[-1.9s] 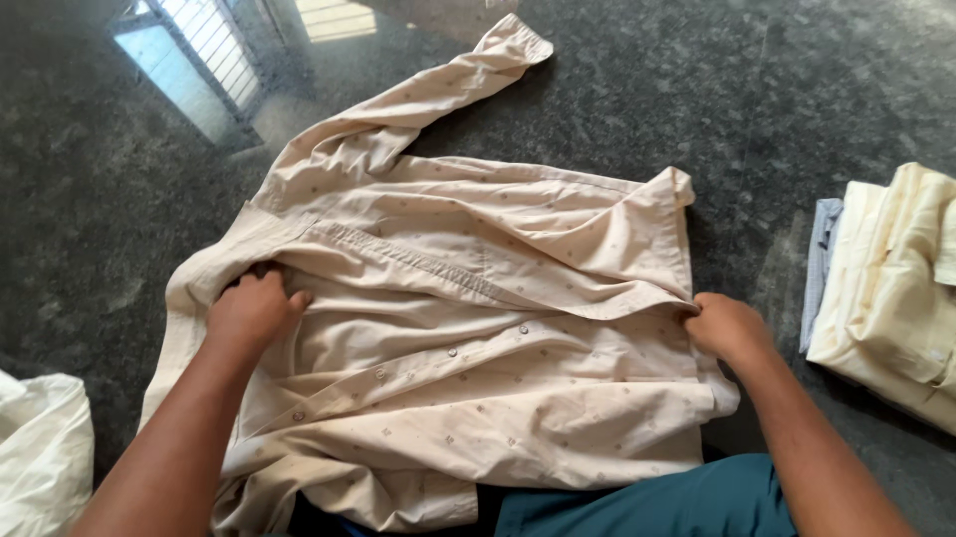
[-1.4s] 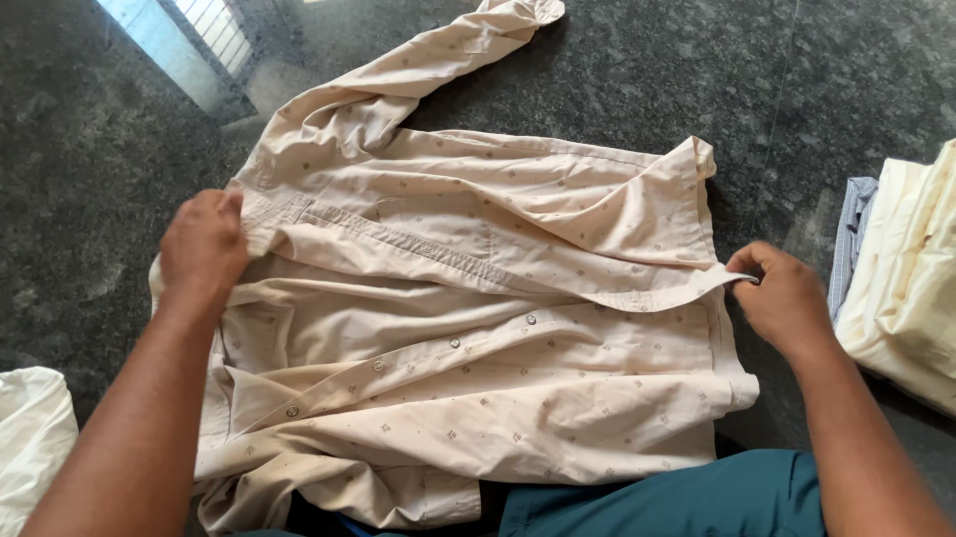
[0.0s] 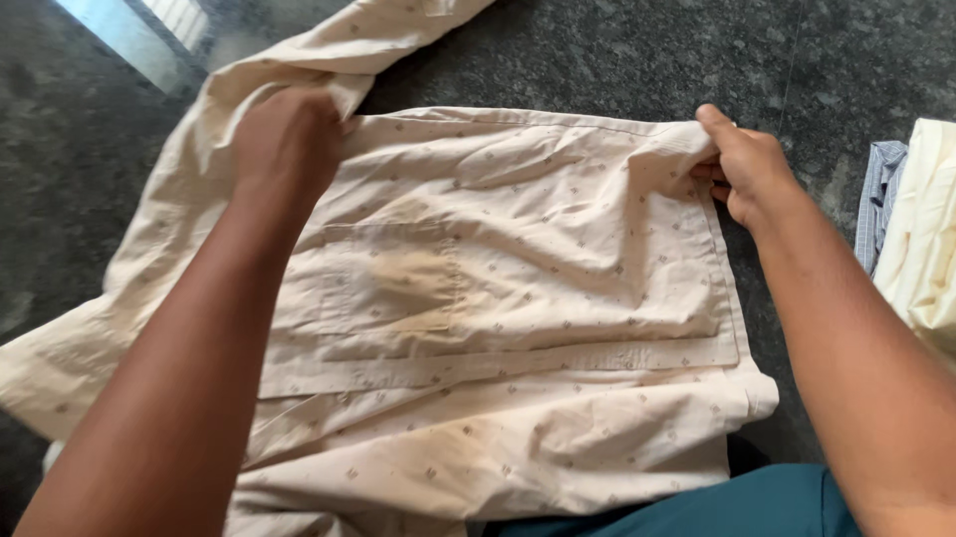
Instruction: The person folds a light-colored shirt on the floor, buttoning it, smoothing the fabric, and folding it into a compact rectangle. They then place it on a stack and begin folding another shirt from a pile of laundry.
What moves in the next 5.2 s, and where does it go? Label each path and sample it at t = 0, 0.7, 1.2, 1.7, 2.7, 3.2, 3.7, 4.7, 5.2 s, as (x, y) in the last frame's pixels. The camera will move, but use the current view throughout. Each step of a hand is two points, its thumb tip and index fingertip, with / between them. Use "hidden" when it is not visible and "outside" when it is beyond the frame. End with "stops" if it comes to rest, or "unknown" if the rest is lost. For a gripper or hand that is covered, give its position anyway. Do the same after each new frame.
beige patterned button-up shirt: (448, 321) (406, 314) (406, 317) (396, 316) (395, 320) (397, 329) (404, 338) (384, 356) (417, 340)
left hand: (337, 129)/(328, 123) (305, 242)/(286, 200) (187, 445)/(199, 403) (270, 467)/(239, 418) (227, 402)/(231, 348) (228, 420)/(230, 366) (183, 417)/(201, 387) (184, 419)/(124, 394) (162, 432)/(159, 407)
right hand: (710, 121)/(704, 137) (672, 262)/(674, 266) (609, 381)/(613, 323) (630, 341)/(635, 343) (548, 330)/(549, 304) (607, 342)/(616, 329) (739, 394)/(764, 380) (437, 389)/(437, 365) (200, 390)/(193, 367)

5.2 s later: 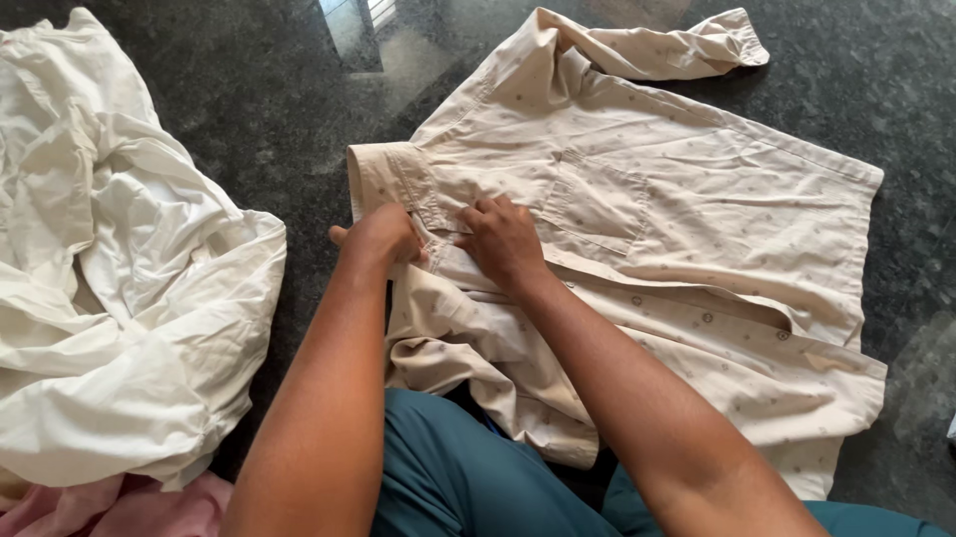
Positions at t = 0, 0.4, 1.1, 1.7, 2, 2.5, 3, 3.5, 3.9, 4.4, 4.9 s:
beige patterned button-up shirt: (605, 268) (598, 270) (606, 264) (599, 271) (596, 266) (586, 252) (600, 262) stops
left hand: (425, 258)/(420, 244) (420, 256)/(415, 237) (444, 227)/(441, 218) (438, 219)/(441, 210) (429, 219)/(440, 211) (455, 189)/(451, 187) (471, 230)/(480, 239) (487, 233)/(495, 236) (490, 228)/(494, 230) (496, 216)/(499, 221) (502, 226)/(497, 233)
right hand: (461, 239)/(464, 222) (443, 244)/(445, 222) (464, 217)/(456, 206) (469, 218)/(465, 207) (467, 213)/(464, 209) (495, 276)/(498, 267) (488, 273)/(496, 268) (502, 238)/(504, 232) (493, 232)/(496, 232) (504, 234)/(506, 227) (499, 243)/(502, 235)

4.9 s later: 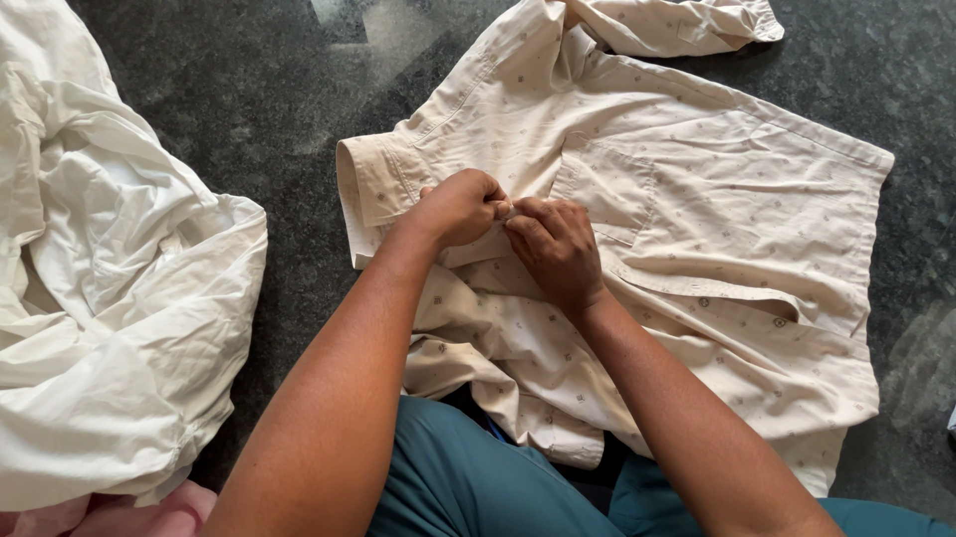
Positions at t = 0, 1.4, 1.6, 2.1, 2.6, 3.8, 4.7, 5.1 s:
left hand: (510, 208)/(503, 215) (507, 217)/(502, 222) (507, 230)/(505, 219) (505, 226)/(505, 214) (499, 215)/(501, 210) (508, 207)/(513, 208) (512, 198)/(507, 200) (508, 211)/(509, 201)
right hand: (508, 228)/(513, 220) (509, 232)/(511, 228) (511, 225)/(517, 225) (518, 224)/(522, 208) (519, 216)/(522, 210) (520, 211)/(526, 211) (529, 207)/(531, 205) (681, 319)/(683, 297)

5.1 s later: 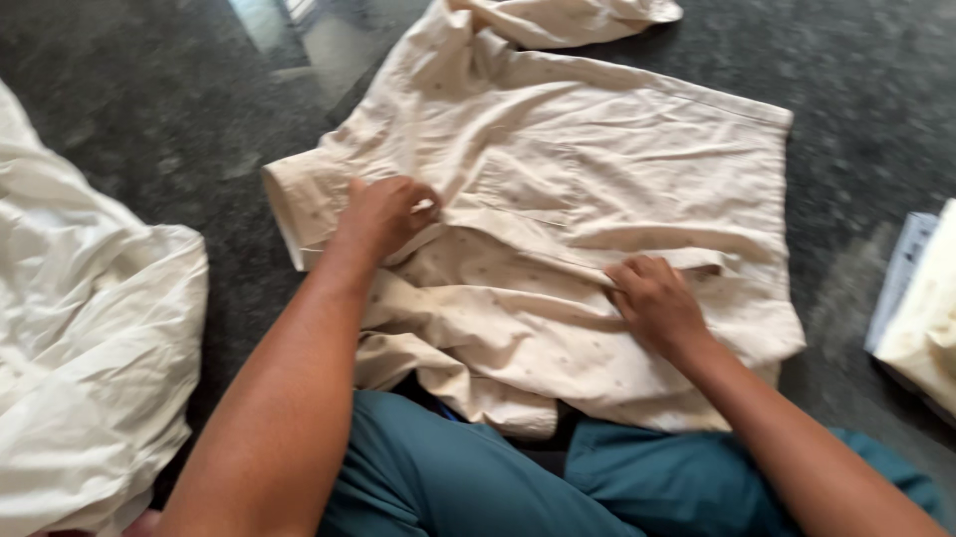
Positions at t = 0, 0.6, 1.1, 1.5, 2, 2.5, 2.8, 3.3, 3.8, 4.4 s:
beige patterned button-up shirt: (530, 239) (570, 235) (589, 241) (590, 246) (587, 247) (592, 245) (600, 250) (606, 256) (614, 255) (622, 257)
left hand: (434, 215)/(434, 206) (659, 288)/(661, 268) (745, 261)/(739, 261) (740, 251)/(733, 248) (734, 242)/(732, 245) (704, 273)/(693, 267) (742, 270)/(733, 265) (740, 272)/(730, 272) (747, 268)/(735, 272) (750, 282)/(756, 277)
right hand: (611, 292)/(609, 271) (787, 305)/(816, 291) (825, 319)/(816, 307) (751, 309)/(757, 289) (742, 296)/(742, 291) (758, 289)/(761, 290) (760, 285)/(766, 282) (763, 283)/(776, 281) (769, 284)/(780, 283) (769, 286)/(780, 266)

